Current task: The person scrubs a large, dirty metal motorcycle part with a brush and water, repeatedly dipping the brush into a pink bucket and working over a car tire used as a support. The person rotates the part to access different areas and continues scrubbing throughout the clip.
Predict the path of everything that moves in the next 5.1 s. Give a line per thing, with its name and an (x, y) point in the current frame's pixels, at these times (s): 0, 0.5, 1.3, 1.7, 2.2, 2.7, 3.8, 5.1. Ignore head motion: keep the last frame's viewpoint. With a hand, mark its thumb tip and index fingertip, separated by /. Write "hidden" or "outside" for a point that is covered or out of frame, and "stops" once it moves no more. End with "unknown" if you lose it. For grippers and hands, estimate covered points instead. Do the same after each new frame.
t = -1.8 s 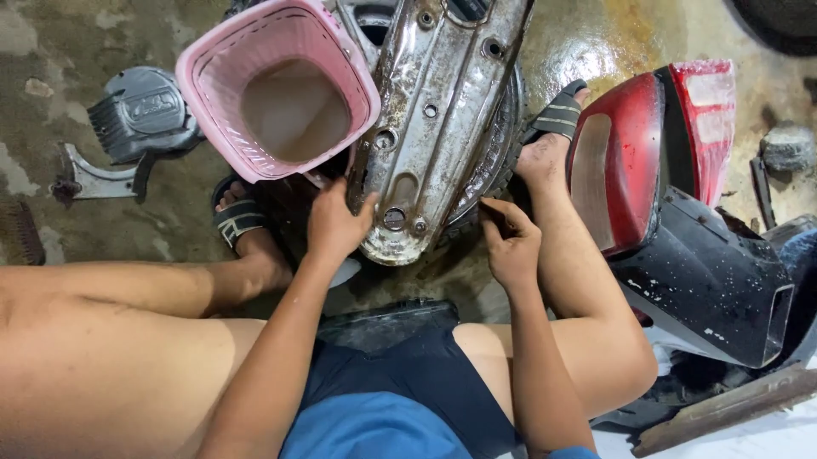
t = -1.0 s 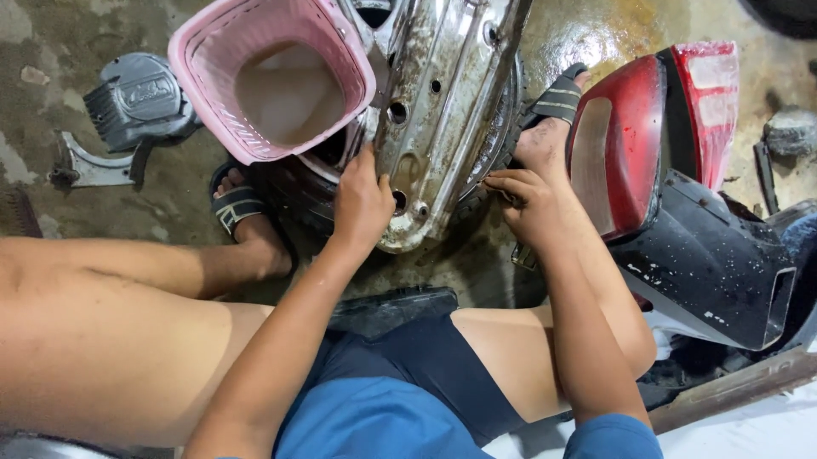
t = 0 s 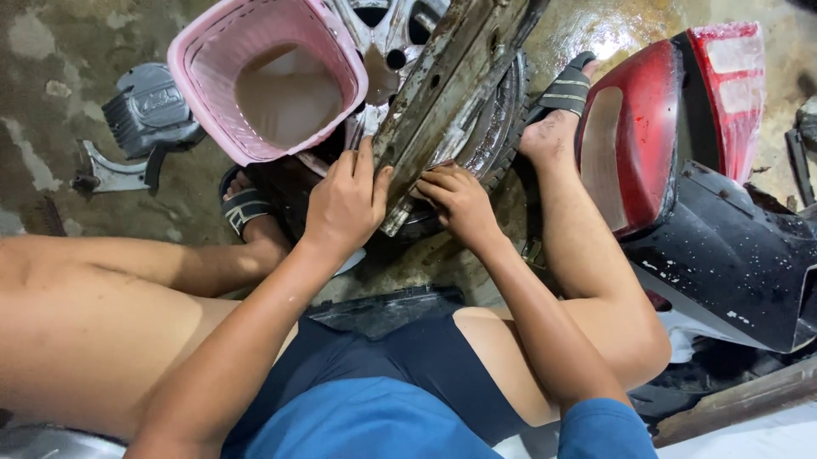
long dirty metal motorcycle cover: (453, 83) (435, 90) (436, 87) (441, 94) (443, 86) stops
small brown scrubbing pad: (434, 179) (432, 181) hidden hidden (440, 170) (418, 197) (426, 185) (414, 201)
left hand: (390, 168)/(367, 140) (431, 115)/(420, 70) (444, 123)/(426, 64) (450, 123)/(434, 63) (447, 115)/(432, 59) stops
right hand: (434, 198)/(418, 184) (431, 225)/(412, 192) (426, 224)/(410, 213) (427, 200)/(419, 188) (443, 203)/(436, 192) (404, 237)/(394, 225) (437, 214)/(431, 210) (393, 246)/(387, 231)

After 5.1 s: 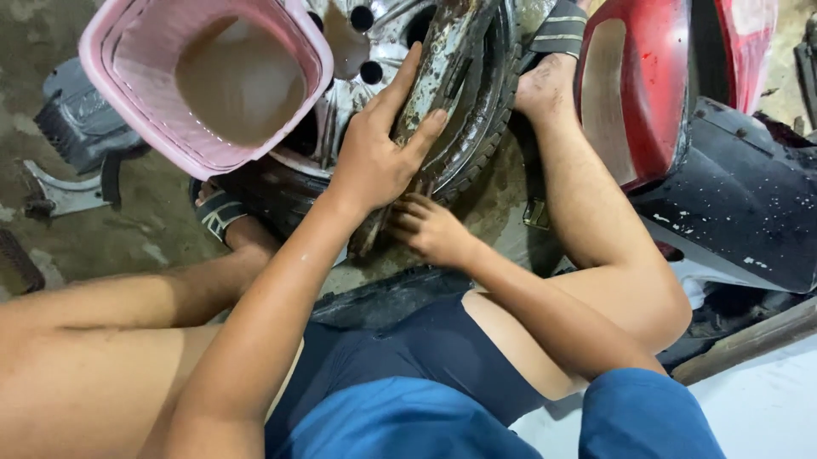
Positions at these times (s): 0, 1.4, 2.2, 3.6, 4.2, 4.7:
long dirty metal motorcycle cover: (437, 74) (444, 64) (435, 64) (448, 63) (447, 45) (447, 47)
small brown scrubbing pad: (411, 194) (420, 184) hidden (464, 118) hidden hidden
right hand: (395, 246)/(386, 231) (431, 201)/(410, 206) (425, 219)/(409, 202) (422, 153)/(421, 124) (422, 149)/(428, 121) (417, 174)/(420, 152)

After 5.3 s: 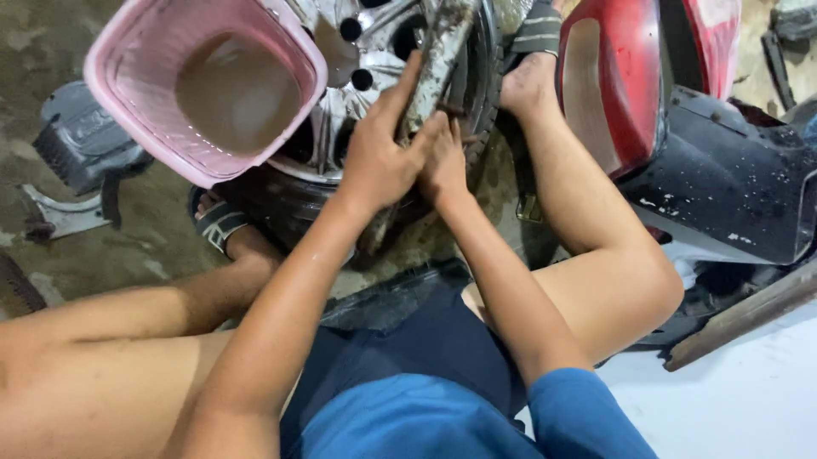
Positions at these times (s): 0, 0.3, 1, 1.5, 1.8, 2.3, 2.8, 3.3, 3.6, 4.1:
long dirty metal motorcycle cover: (434, 74) (440, 65) (450, 34) (452, 28) (454, 27) (437, 19) (443, 20) (446, 34) stops
small brown scrubbing pad: (460, 128) (454, 136) (442, 156) (448, 147) (452, 141) (458, 131) (444, 156) (450, 154) (444, 157) hidden
left hand: (445, 117)/(415, 51) (450, 117)/(420, 51) (451, 111)/(423, 47) (453, 106)/(424, 38) (452, 110)/(425, 39) (442, 94)/(412, 28) (443, 94)/(415, 30) (449, 94)/(420, 31) (446, 93)/(419, 30) (455, 95)/(427, 32)
right hand: (414, 146)/(423, 113) (413, 168)/(412, 152) (411, 191)/(412, 161) (410, 128)/(430, 96) (484, 72)/(504, 24) (410, 196)/(410, 169) (415, 183)/(413, 158) (416, 179)/(413, 151) (408, 195)/(411, 159) (414, 136)/(426, 108)

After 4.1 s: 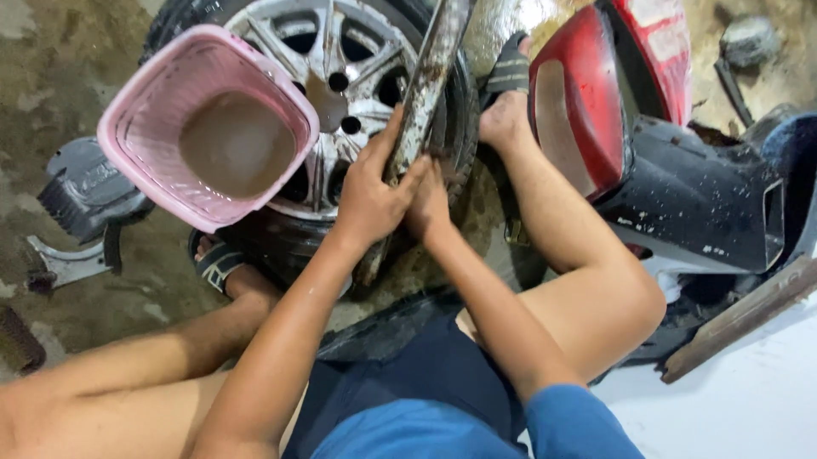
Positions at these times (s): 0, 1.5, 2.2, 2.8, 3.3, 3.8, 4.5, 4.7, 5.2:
long dirty metal motorcycle cover: (421, 105) (416, 83) (406, 84) (417, 87) (414, 103) (417, 98) (413, 104) (402, 111) (396, 111)
small brown scrubbing pad: hidden hidden (435, 202) (438, 186) (442, 172) (428, 183) (449, 178) (444, 153) (424, 185)
left hand: (429, 156)/(401, 102) (419, 160)/(393, 104) (409, 150)/(386, 94) (421, 152)/(395, 94) (424, 142)/(394, 86) (398, 132)/(379, 87) (384, 126)/(364, 89) (392, 133)/(372, 92) (384, 136)/(362, 95)
right hand: (399, 182)/(409, 156) (397, 210)/(389, 176) (398, 235)/(387, 206) (400, 196)/(389, 169) (404, 187)/(408, 150) (408, 219)/(405, 188) (426, 206)/(417, 171) (430, 179)/(419, 153) (423, 211)/(408, 200)

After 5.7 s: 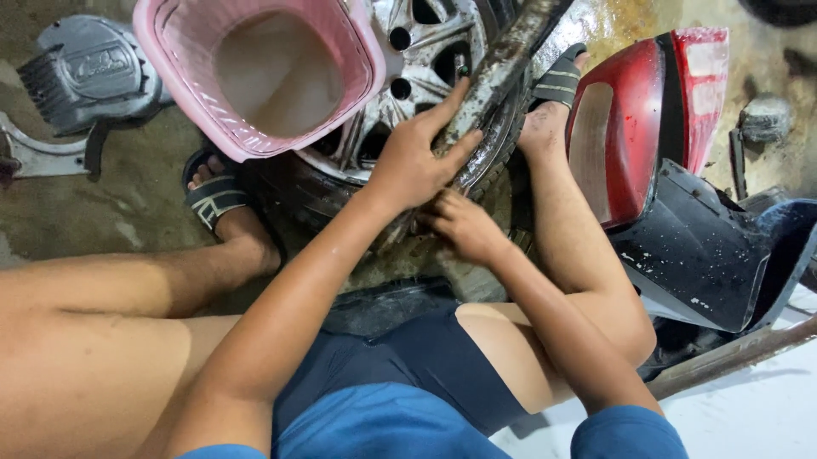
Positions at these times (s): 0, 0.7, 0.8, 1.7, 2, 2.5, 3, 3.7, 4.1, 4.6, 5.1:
long dirty metal motorcycle cover: (485, 92) (503, 102) (500, 100) (504, 102) (505, 104) (509, 107) (511, 103) (507, 108) (515, 105) (520, 95) (528, 93)
small brown scrubbing pad: (426, 212) hidden hidden hidden hidden hidden hidden hidden hidden (458, 221) (468, 207)
left hand: (483, 136)/(467, 75) (496, 149)/(486, 82) (494, 148)/(484, 83) (504, 147)/(493, 82) (502, 149)/(492, 85) (501, 153)/(493, 88) (502, 151)/(495, 85) (503, 154)/(496, 90) (509, 151)/(504, 87) (507, 157)/(499, 90) (517, 143)/(507, 80)
right hand: (436, 254)/(420, 216) (434, 226)/(428, 227) (454, 227)/(445, 217) (446, 242)/(426, 215) (436, 232)/(430, 222) (458, 223)/(437, 209) (460, 207)/(455, 204) (457, 205)/(449, 198) (438, 232)/(427, 222) (408, 250)/(424, 230) (419, 239)/(435, 214)

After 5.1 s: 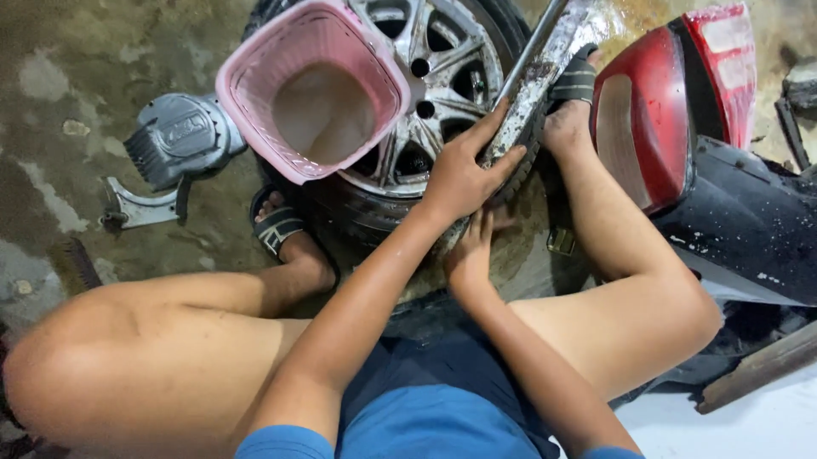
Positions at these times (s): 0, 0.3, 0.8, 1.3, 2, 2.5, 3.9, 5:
long dirty metal motorcycle cover: (526, 102) (528, 100) (533, 110) (527, 122) (530, 127) (535, 111) (528, 119) (528, 108)
small brown scrubbing pad: (495, 217) (492, 224) (504, 208) (495, 217) (504, 201) (491, 219) (505, 201) (490, 221)
left hand: (523, 146)/(506, 94) (525, 146)/(508, 96) (531, 154)/(519, 100) (530, 157)/(512, 103) (533, 157)/(519, 104) (537, 149)/(520, 99) (536, 148)/(521, 94) (531, 141)/(517, 90)
right hand: (452, 252)/(464, 227) (441, 252)/(457, 232) (450, 248)/(462, 204) (441, 250)/(457, 212) (446, 226)/(466, 187) (438, 253)/(456, 222) (441, 249)/(461, 199) (444, 251)/(454, 222)

